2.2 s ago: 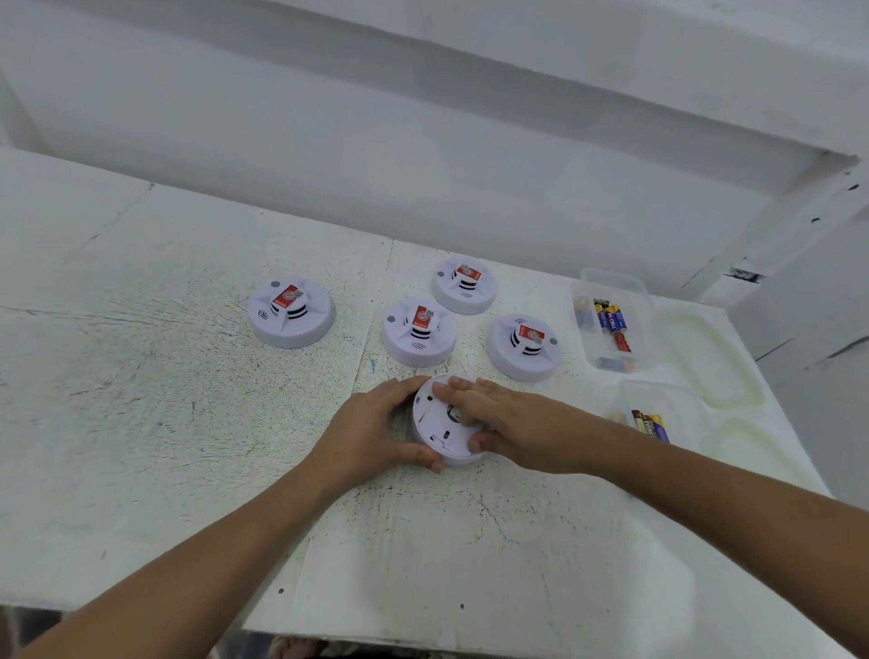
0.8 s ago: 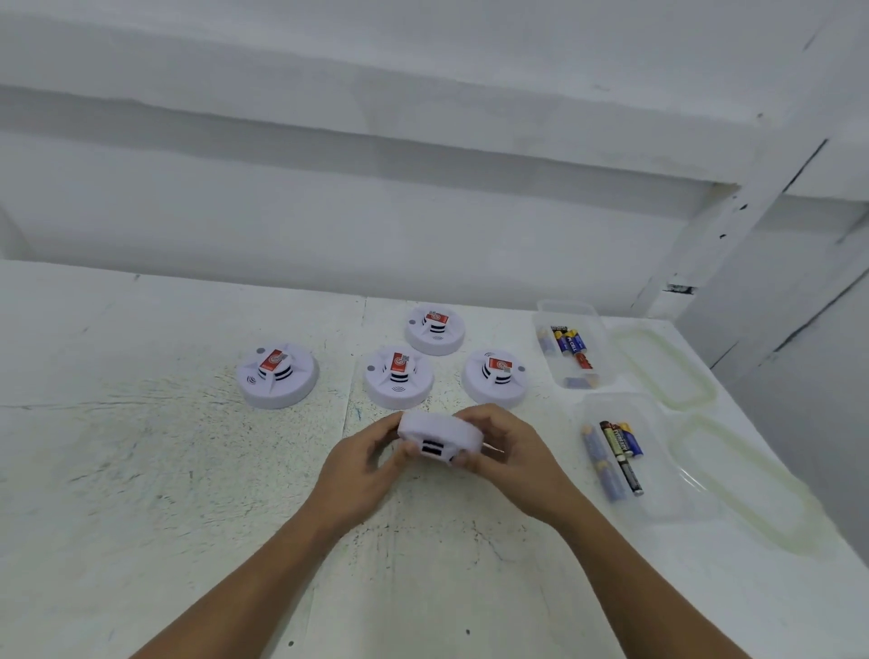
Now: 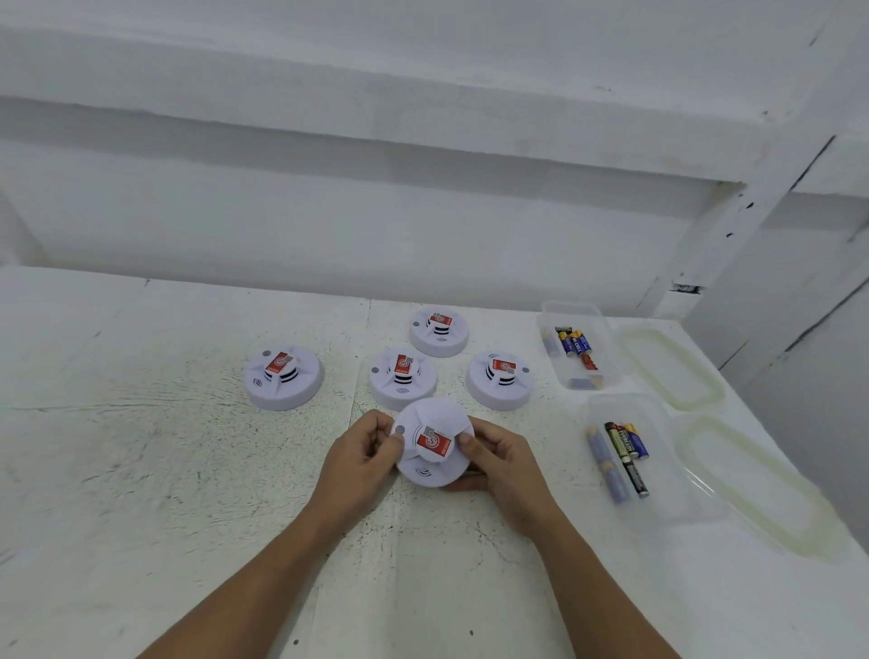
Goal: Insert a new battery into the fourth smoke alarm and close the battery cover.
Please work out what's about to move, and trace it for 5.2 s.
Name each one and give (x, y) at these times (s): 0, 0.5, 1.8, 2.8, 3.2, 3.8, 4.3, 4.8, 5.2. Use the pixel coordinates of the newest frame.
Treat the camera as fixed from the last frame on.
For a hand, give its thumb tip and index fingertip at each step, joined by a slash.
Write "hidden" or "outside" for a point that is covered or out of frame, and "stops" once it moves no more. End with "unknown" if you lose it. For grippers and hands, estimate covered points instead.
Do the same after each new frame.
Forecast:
white round smoke alarm: (432, 442) (432, 444) (433, 447) (433, 447) (433, 448) (433, 448) (433, 449) (434, 448) (417, 407)
left hand: (405, 431)/(404, 440) (403, 435)/(399, 447) (401, 438)/(399, 446) (401, 438)/(400, 447) (401, 439)/(401, 450) (402, 439)/(400, 451) (401, 439)/(401, 449) (403, 438)/(403, 448) (394, 404)/(389, 393)
right hand: (459, 431)/(445, 415) (460, 436)/(446, 418) (459, 437)/(447, 421) (460, 438)/(446, 422) (459, 437)/(446, 423) (459, 439)/(446, 423) (460, 438)/(447, 424) (461, 440)/(448, 423) (447, 402)/(435, 387)

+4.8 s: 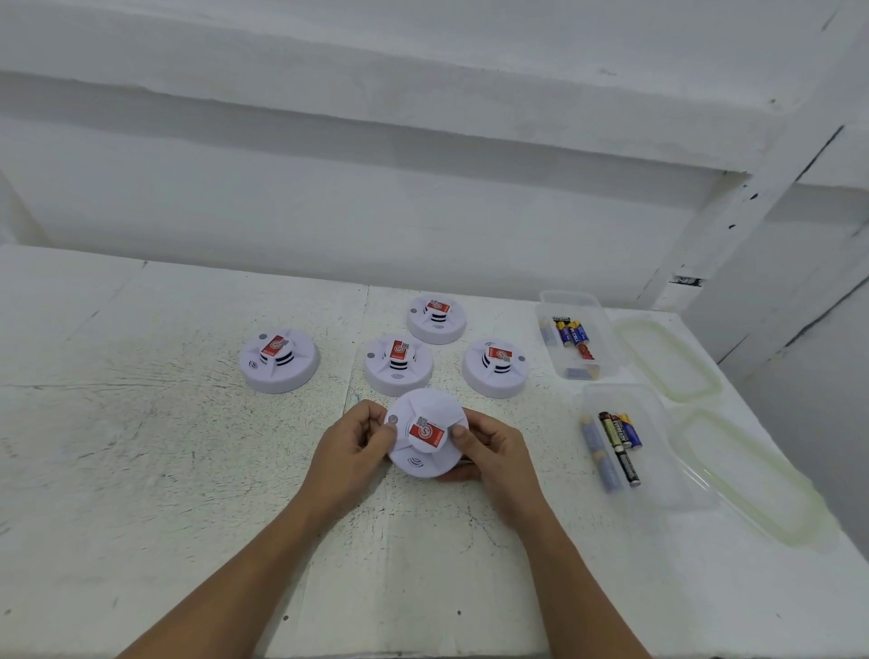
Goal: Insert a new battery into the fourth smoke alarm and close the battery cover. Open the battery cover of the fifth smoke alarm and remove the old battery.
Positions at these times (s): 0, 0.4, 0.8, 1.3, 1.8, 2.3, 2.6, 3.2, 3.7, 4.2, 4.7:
white round smoke alarm: (426, 432) (411, 392) (354, 295) (345, 302) (345, 313) stops
white round smoke alarm: (436, 318) (436, 318) (436, 318) (436, 318) (436, 318) (436, 318) (439, 317) (463, 303) (468, 396) (461, 449) (455, 455)
left hand: (396, 422)/(396, 431) (388, 387)/(383, 377) (331, 287)/(332, 289) (323, 300)/(316, 297) (323, 304)/(321, 306) (396, 289)/(392, 282) (417, 300)/(416, 305) (439, 279)/(440, 282) (443, 394)/(439, 379) (436, 485)/(436, 428) (469, 514)/(451, 404)
right hand: (453, 425)/(442, 408) (440, 387)/(429, 372) (375, 296)/(375, 288) (361, 301)/(373, 313) (369, 314)/(380, 302) (444, 279)/(441, 282) (465, 313)/(471, 312) (492, 298)/(488, 300) (500, 377)/(510, 393) (482, 457)/(475, 434) (465, 459)/(455, 443)

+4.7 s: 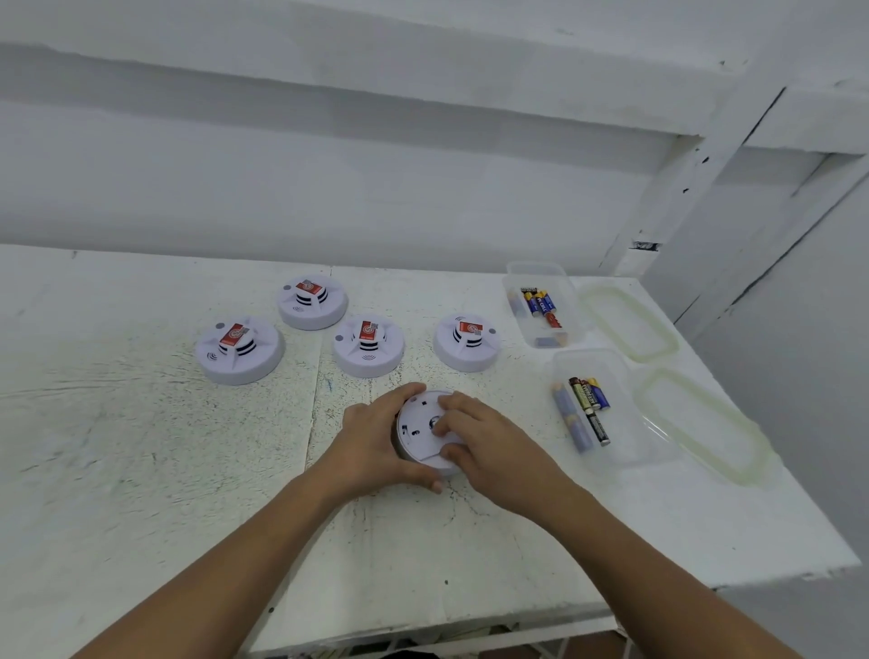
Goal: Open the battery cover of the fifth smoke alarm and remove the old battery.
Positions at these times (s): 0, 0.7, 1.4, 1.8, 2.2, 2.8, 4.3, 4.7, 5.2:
white round smoke alarm: (433, 432) (430, 427) (447, 431) (459, 431) (457, 432) (456, 435) (458, 431) (460, 434) (449, 439)
white plastic battery cover: (433, 427) (431, 425) (447, 428) (462, 428) (462, 430) (462, 431) (461, 427) (472, 426) (500, 402)
left hand: (451, 488)/(426, 382) (449, 477)/(431, 388) (468, 474)/(446, 394) (483, 487)/(463, 395) (476, 473)/(463, 405) (471, 477)/(465, 406) (483, 468)/(465, 411) (481, 477)/(459, 392) (466, 488)/(431, 392)
right hand: (443, 435)/(432, 420) (449, 444)/(438, 431) (461, 449)/(437, 396) (481, 459)/(437, 388) (482, 468)/(431, 397) (485, 467)/(429, 402) (461, 455)/(456, 408) (464, 453)/(464, 407) (497, 412)/(501, 384)

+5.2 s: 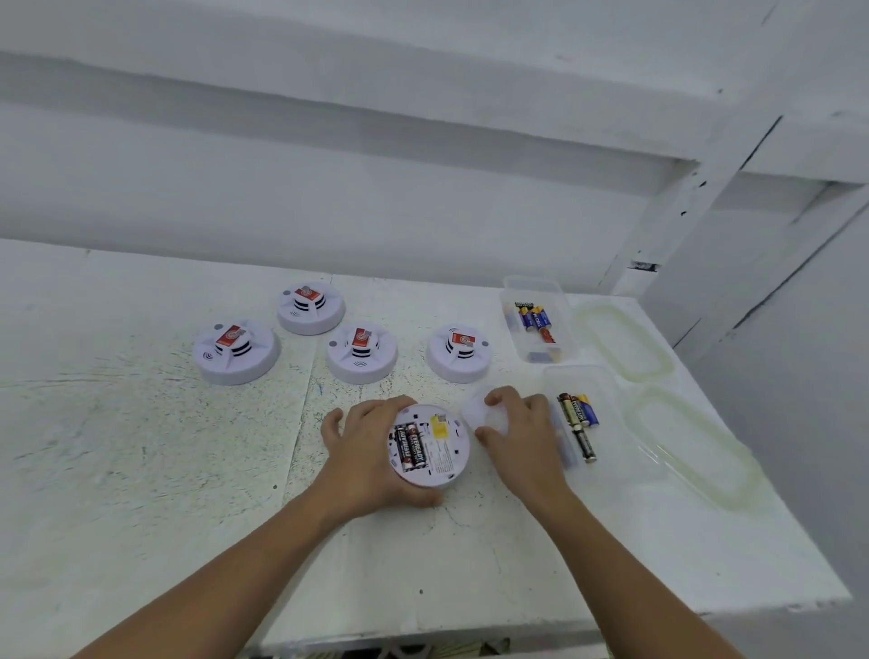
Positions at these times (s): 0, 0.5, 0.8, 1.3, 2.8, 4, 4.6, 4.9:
black AA battery: (417, 446) (417, 446) (417, 446) (416, 450) (607, 393) (586, 440) stops
right hand: (483, 423)/(488, 396) (487, 417)/(489, 396) (482, 405)/(481, 390) (416, 421)/(413, 421) (604, 410)/(594, 398) (552, 363)/(548, 362) (420, 456)/(416, 458) (418, 454)/(424, 460)

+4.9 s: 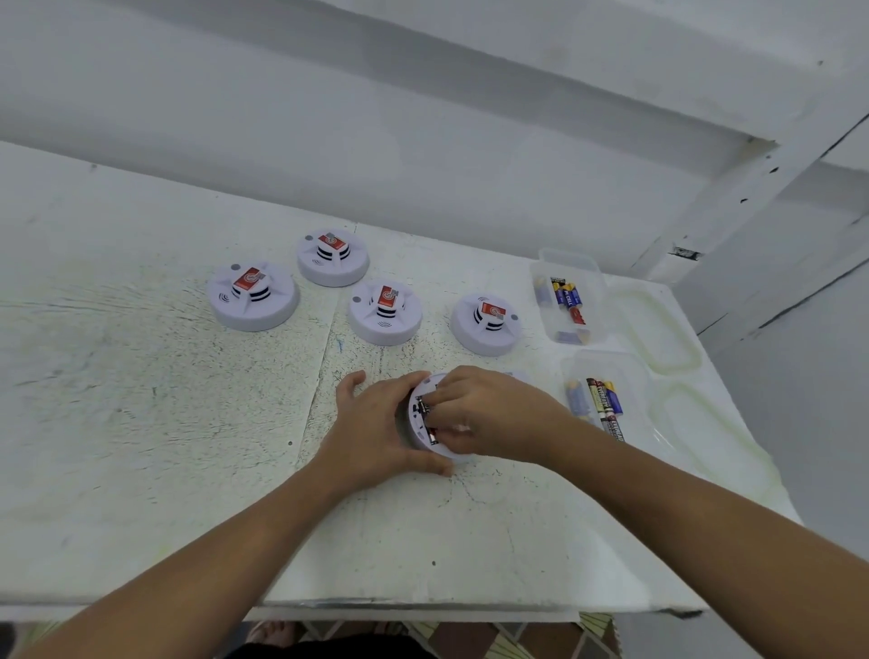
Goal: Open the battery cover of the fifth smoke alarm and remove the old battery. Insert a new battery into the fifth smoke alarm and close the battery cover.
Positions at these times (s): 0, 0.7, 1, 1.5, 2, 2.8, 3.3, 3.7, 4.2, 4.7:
white round smoke alarm: (440, 417) (439, 418) (444, 417) (451, 419) (454, 417) (454, 416) (454, 417) (458, 409) (464, 402) (464, 400)
black AA battery: (428, 420) (446, 426) (474, 421) (532, 378) (647, 399) (633, 420) (624, 432) stops
left hand: (463, 471)/(438, 372) (462, 475)/(436, 372) (462, 477)/(440, 374) (464, 476)/(442, 376) (463, 477)/(440, 374) (463, 475)/(441, 373) (463, 476)/(444, 375) (473, 462)/(439, 365) (486, 459)/(444, 358) (484, 454)/(443, 359)
right hand: (443, 428)/(448, 434) (446, 438)/(444, 436) (470, 427)/(444, 423) (545, 366)/(525, 371) (635, 398)/(646, 389) (635, 425)/(631, 423) (650, 425)/(630, 419) (665, 364)/(645, 359) (596, 304)/(587, 307) (579, 304)/(581, 301)

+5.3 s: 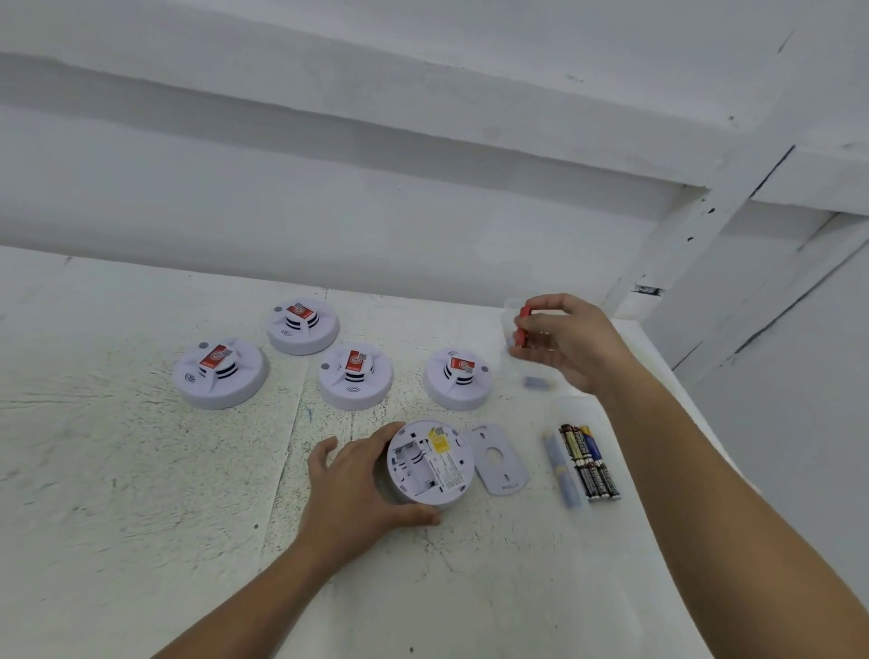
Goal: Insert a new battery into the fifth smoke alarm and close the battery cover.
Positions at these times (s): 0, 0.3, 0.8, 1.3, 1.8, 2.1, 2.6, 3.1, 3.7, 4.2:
red AA battery: (523, 326) (451, 412) (424, 474) (413, 485) (412, 482) stops
left hand: (452, 523)/(409, 419) (449, 522)/(411, 420) (434, 522)/(413, 431) (415, 498)/(405, 424) (416, 497)/(403, 423) (409, 494)/(400, 422) (409, 496)/(399, 423) (410, 496)/(399, 424) (412, 500)/(401, 425) (417, 501)/(403, 426)
right hand: (520, 327)/(524, 310) (460, 429)/(460, 412) (421, 474)/(408, 462) (420, 490)/(411, 476) (423, 489)/(411, 473) (422, 488)/(407, 468) (423, 488)/(408, 468) (420, 489)/(407, 470) (426, 475)/(402, 473) (545, 327)/(543, 335)

